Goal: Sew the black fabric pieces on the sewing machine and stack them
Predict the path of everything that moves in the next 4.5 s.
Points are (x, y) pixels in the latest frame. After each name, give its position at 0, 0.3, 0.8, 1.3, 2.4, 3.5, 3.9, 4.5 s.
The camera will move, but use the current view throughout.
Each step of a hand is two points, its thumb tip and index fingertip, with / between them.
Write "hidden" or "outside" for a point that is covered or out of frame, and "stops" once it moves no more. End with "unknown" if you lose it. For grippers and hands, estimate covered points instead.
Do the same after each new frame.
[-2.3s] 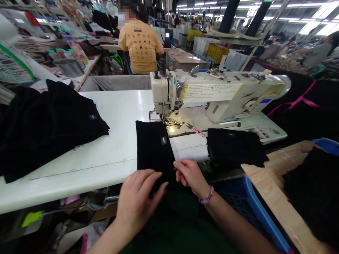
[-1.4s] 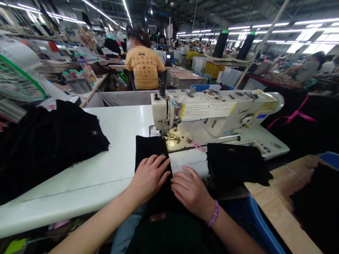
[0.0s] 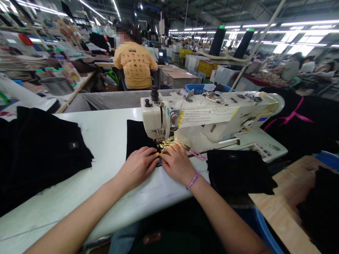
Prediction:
black fabric piece with label: (141, 140) (139, 136) (135, 135) (130, 143) (63, 145) stops
black fabric piece with label: (239, 170) (239, 170) (239, 170) (239, 170) (237, 171) (179, 202) (182, 225) (173, 224)
left hand: (158, 160)/(160, 158) (156, 152)/(158, 151) (154, 151)/(157, 146) (140, 156)/(139, 150) (157, 172)/(155, 157) (162, 197)/(178, 199) (183, 215)/(175, 201) (170, 178)/(172, 179)
right hand: (161, 159)/(159, 159) (161, 157)/(159, 156) (174, 179)/(169, 177) (216, 189)/(217, 168) (236, 179)/(227, 169) (192, 204)/(188, 212) (195, 195)/(187, 194) (189, 213)/(189, 190)

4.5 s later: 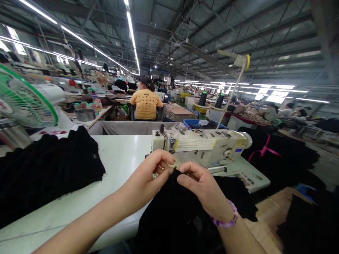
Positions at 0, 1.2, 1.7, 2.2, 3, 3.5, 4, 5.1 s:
black fabric piece with label: (168, 212) (176, 209) (163, 205) (172, 200) (151, 213) (148, 209) (146, 208) (149, 195)
left hand: (170, 168)/(171, 170) (151, 169)/(150, 170) (138, 165)/(131, 161) unknown
right hand: (177, 178)/(178, 178) (183, 191)/(187, 190) (185, 178)/(184, 176) (183, 172)/(181, 159) (162, 192)/(162, 185) (160, 190)/(158, 184) (160, 188)/(157, 182) (164, 193)/(160, 186)

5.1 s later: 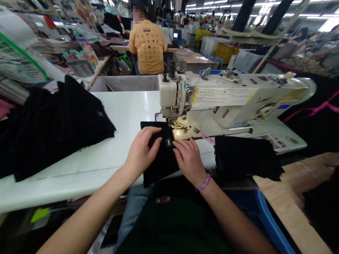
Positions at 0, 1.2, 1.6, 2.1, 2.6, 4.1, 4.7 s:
black fabric piece with label: (159, 152) (141, 157) (140, 157) (151, 155) (159, 155) (159, 150) (157, 127)
left hand: (158, 139)/(160, 133) (138, 189)/(140, 196) (139, 188)/(141, 195) (137, 186)/(139, 193) (145, 187)/(142, 198) (172, 171)/(176, 167) (170, 151)/(173, 150)
right hand: (175, 151)/(170, 145) (154, 182)/(142, 180) (151, 184)/(139, 181) (179, 168)/(171, 157) (180, 165)/(180, 175) (179, 171)/(175, 170) (174, 149)/(171, 150)

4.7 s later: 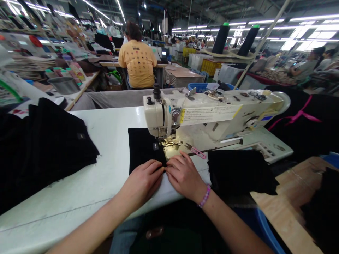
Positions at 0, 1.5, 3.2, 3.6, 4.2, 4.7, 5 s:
black fabric piece with label: (145, 153) (135, 136) (5, 152) stops
black fabric piece with label: (240, 171) (240, 171) (240, 171) (240, 171) (240, 165) (204, 221) (190, 230)
left hand: (162, 175)/(166, 172) (155, 148)/(158, 140) unknown
right hand: (167, 172)/(164, 172) (163, 164)/(161, 157) (204, 175)/(206, 168) (230, 178)/(229, 182) (269, 159)/(259, 152) (265, 195)/(235, 184) (211, 207)/(202, 200)

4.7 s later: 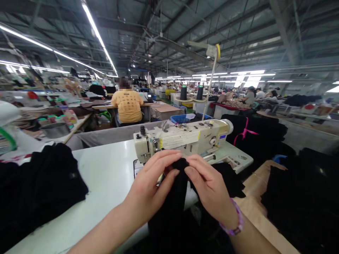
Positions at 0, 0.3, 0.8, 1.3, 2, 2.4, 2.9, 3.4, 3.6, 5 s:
black fabric piece with label: (171, 201) (160, 203) (152, 215) (156, 213) (154, 202) (155, 195) (151, 202) (135, 186) (138, 199) (147, 220)
left hand: (172, 171)/(182, 160) (156, 175)/(163, 164) (154, 174)/(151, 180) (152, 175)/(150, 183) (153, 161)/(145, 174) (146, 156)/(146, 162) (149, 169)/(154, 169) (120, 154)/(123, 158) (115, 149)/(117, 153) (112, 173)/(124, 176)
right hand: (185, 170)/(175, 169) (165, 180)/(158, 173) (161, 175)/(155, 177) (172, 171)/(160, 173) (156, 166)/(154, 163) (157, 167)/(162, 167) (157, 170)/(156, 174) (162, 168)/(171, 171) (166, 164)/(170, 165) (177, 176)/(161, 170)

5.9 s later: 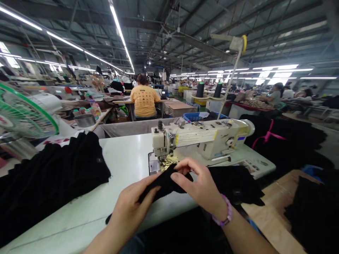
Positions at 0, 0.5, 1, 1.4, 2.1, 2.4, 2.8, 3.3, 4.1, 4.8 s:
black fabric piece with label: (160, 186) (160, 188) (163, 190) (164, 191) (168, 196) (162, 195) (166, 194) (168, 186) (164, 205) (156, 208)
left hand: (157, 187)/(162, 178) (157, 189)/(163, 179) (158, 186)/(161, 182) (159, 187)/(160, 175) (166, 176)/(171, 174) (157, 165)/(157, 167) (137, 157)/(133, 157) (135, 158)/(130, 157) (162, 160)/(162, 166) (158, 165)/(158, 168)
right hand: (173, 175)/(176, 171) (177, 172)/(180, 176) (174, 174)/(176, 168) (175, 174)/(179, 174) (177, 174)/(170, 176) (173, 180)/(177, 177) (188, 166)/(186, 167) (185, 160)/(181, 150) (170, 191)/(166, 186) (164, 194)/(163, 184)

